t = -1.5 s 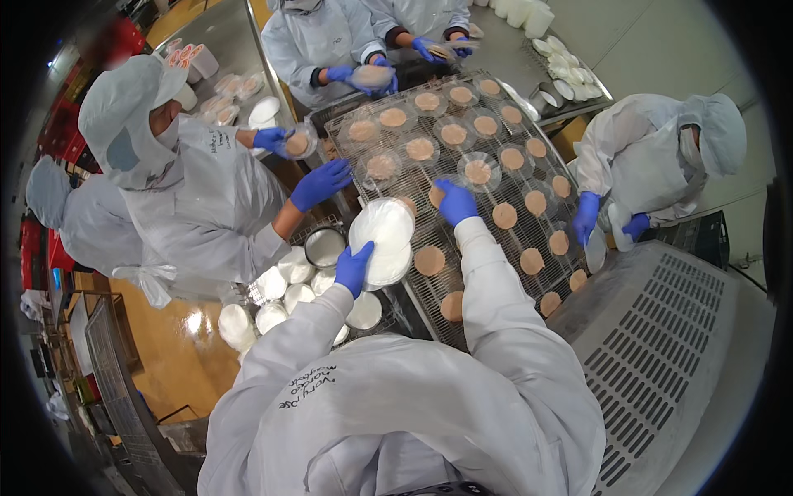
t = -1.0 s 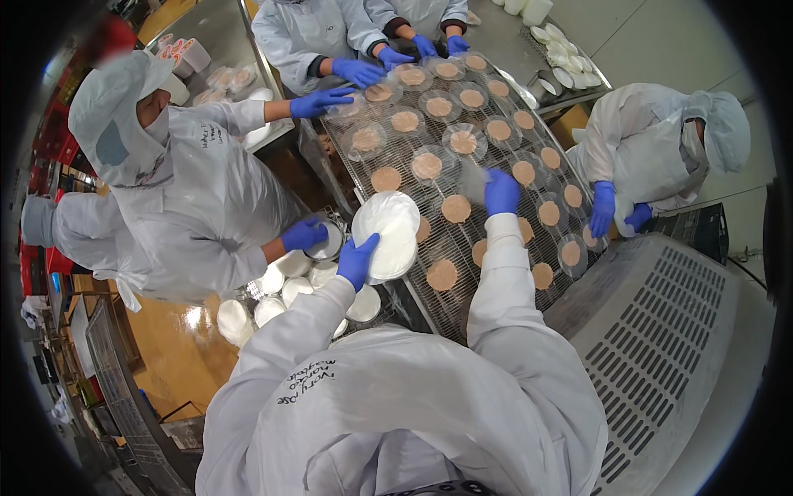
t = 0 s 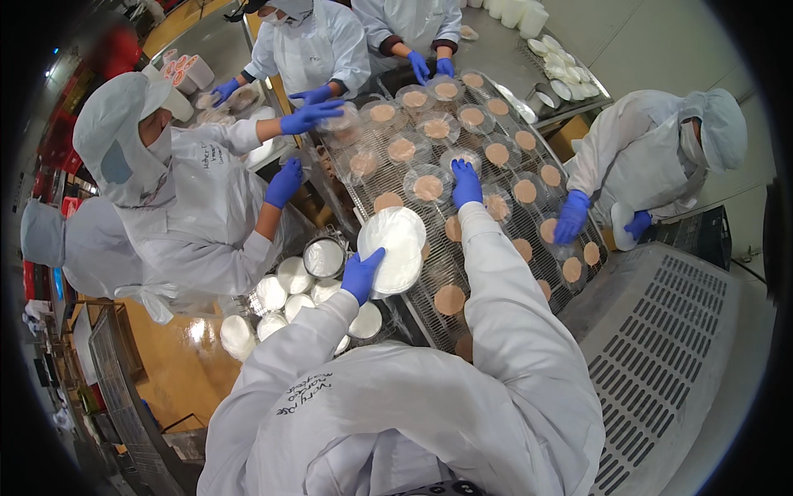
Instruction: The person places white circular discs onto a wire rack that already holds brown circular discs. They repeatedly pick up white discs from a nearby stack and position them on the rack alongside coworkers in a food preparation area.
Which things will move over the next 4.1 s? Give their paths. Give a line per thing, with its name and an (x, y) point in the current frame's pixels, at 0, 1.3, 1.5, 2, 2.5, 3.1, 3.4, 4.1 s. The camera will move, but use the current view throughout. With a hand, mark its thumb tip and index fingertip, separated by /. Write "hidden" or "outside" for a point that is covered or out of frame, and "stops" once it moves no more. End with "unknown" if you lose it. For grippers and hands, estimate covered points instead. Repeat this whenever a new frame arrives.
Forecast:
stack of white discs: (393, 250) (371, 270) (383, 268) (379, 272) (376, 274) (380, 286) (376, 283) hidden
translucent white disc: hidden (446, 269) (484, 257) (435, 292) (435, 292) (435, 292) (435, 292) hidden
translucent white disc: hidden hidden hidden (416, 301) (449, 281) stops
left hand: (382, 250)/(376, 247) (360, 274)/(356, 265) (371, 272)/(367, 264) (371, 276)/(364, 268) (367, 278)/(362, 271) (371, 289)/(367, 280) (367, 287)/(364, 278) unknown
right hand: (457, 179)/(454, 163) (464, 212)/(464, 207) (467, 212)/(470, 199) (431, 227)/(434, 224) (420, 243)/(418, 229) (494, 236)/(500, 227) (431, 255)/(438, 246) (506, 228)/(514, 217)

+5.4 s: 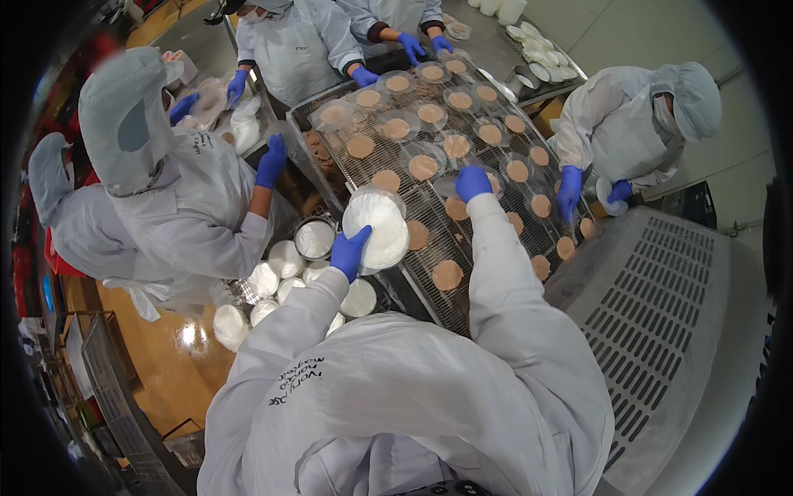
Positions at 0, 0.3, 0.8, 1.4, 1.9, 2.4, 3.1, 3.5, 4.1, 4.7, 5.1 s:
stack of white discs: (375, 231) (388, 234) (377, 243) (378, 236) (384, 236) (380, 238) (370, 244) (376, 247) (372, 234) stops
left hand: (370, 228)/(365, 225) (378, 230)/(373, 225) (371, 238)/(366, 234) (369, 233)/(365, 229) (374, 235)/(366, 232) (369, 238)/(360, 235) (360, 243)/(352, 239) (366, 245)/(359, 240) (363, 231)/(359, 229) (370, 239)/(364, 235) (366, 239)/(362, 233)
right hand: (459, 181)/(459, 179) (404, 201)/(407, 199) (500, 185)/(501, 182) (391, 205)/(393, 196) (427, 196)/(424, 193) (459, 196)/(460, 184) (492, 187)/(496, 178) (435, 209)/(438, 210) (465, 179)/(476, 166) (464, 172)/(465, 171) (395, 205)/(393, 193)

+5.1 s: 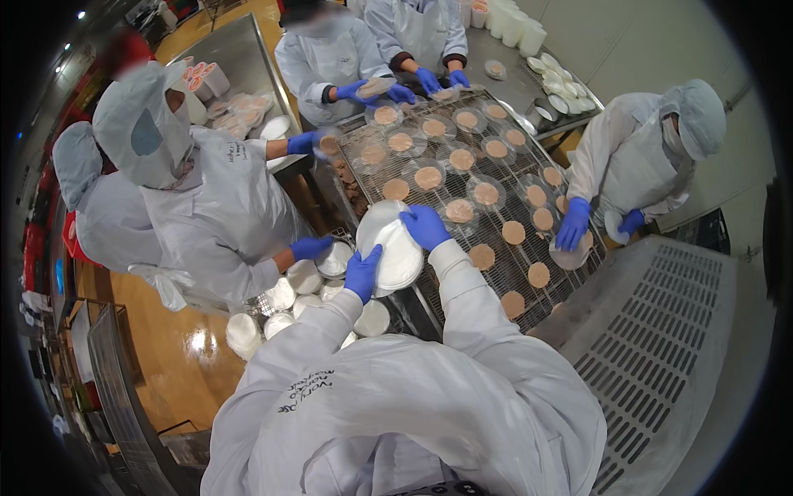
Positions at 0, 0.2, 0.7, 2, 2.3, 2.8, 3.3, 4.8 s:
left hand: (381, 248)/(377, 244) (373, 253)/(369, 251) (375, 252)/(369, 250) (377, 243)/(372, 243) (388, 244)/(384, 242) (366, 251)/(360, 251) (369, 249)/(366, 246) (372, 250)/(367, 249)
right hand: (406, 220)/(405, 209) (432, 218)/(429, 208) (479, 198)/(475, 199) (458, 178)/(456, 176) (420, 218)/(422, 215) (480, 193)/(481, 187) (397, 223)/(396, 216) (484, 196)/(483, 195)

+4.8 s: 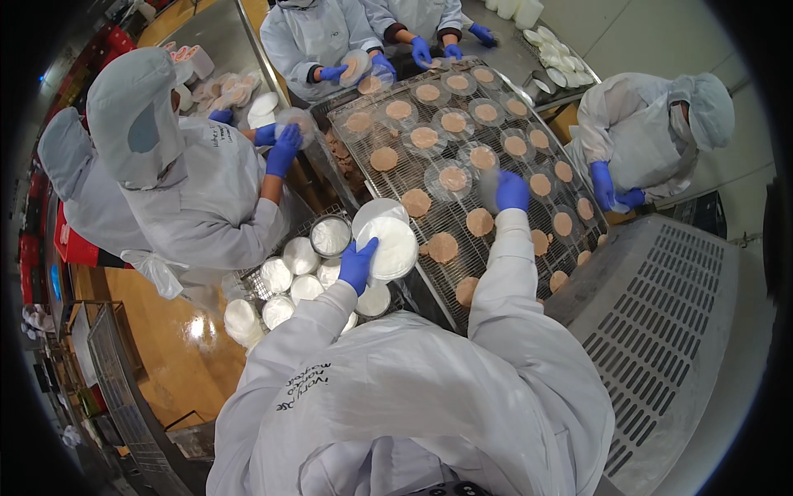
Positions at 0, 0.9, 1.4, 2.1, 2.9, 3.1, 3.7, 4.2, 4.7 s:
translucent white disc: hidden hidden (493, 187) (486, 141) (486, 141) (486, 141) hidden hidden hidden
right hand: (498, 176)/(497, 175) (435, 192)/(429, 190) (495, 185)/(496, 181) (393, 199)/(400, 198) (456, 197)/(456, 193) (516, 204)/(519, 199) (475, 165)/(474, 165) (404, 206)/(407, 199) (502, 186)/(507, 182)

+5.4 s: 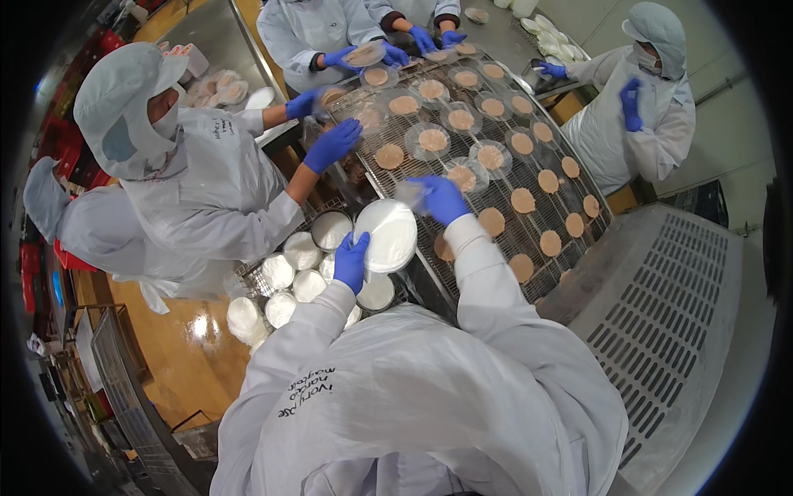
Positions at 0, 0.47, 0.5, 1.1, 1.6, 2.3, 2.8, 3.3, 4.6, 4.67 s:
stack of white discs: (385, 236) (383, 246) (380, 249) (373, 238) (396, 223) (379, 232) (386, 228) (394, 222) (375, 221) (372, 234)
translucent white disc: (413, 196) (504, 186) (498, 186) (481, 158) (481, 158) (481, 158) hidden hidden hidden hidden
right hand: (419, 191)/(412, 182) (491, 184)/(493, 179) (482, 186)/(485, 180) (413, 183)/(421, 182) (418, 187)/(417, 175) (462, 193)/(459, 185) (478, 157)/(472, 140) (432, 190)/(425, 178) (451, 194)/(451, 194) (460, 193)/(461, 194)

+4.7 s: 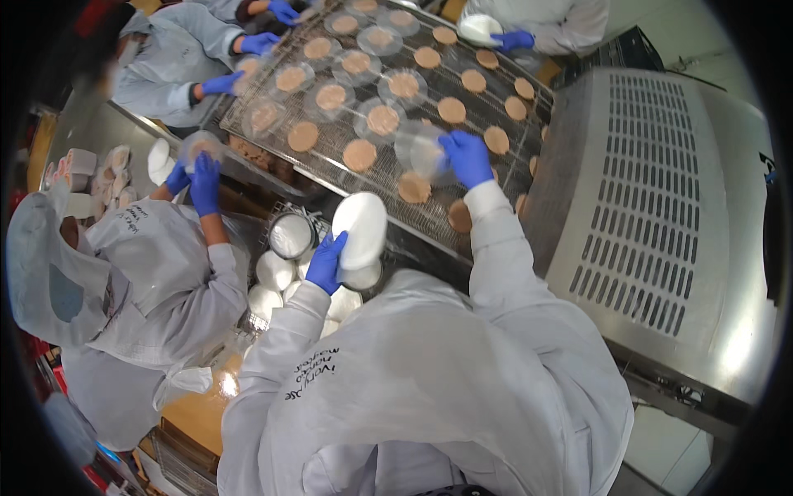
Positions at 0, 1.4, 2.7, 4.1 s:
stack of white discs: (359, 231) (380, 198) (389, 201) (347, 216)
left hand: (344, 234)/(349, 227) (360, 214)/(351, 200) (368, 211)/(363, 201) (326, 227)/(324, 215)
right hand: (438, 144)/(437, 143) (474, 107)/(465, 93) (405, 173)/(407, 160) (420, 168)/(419, 162)

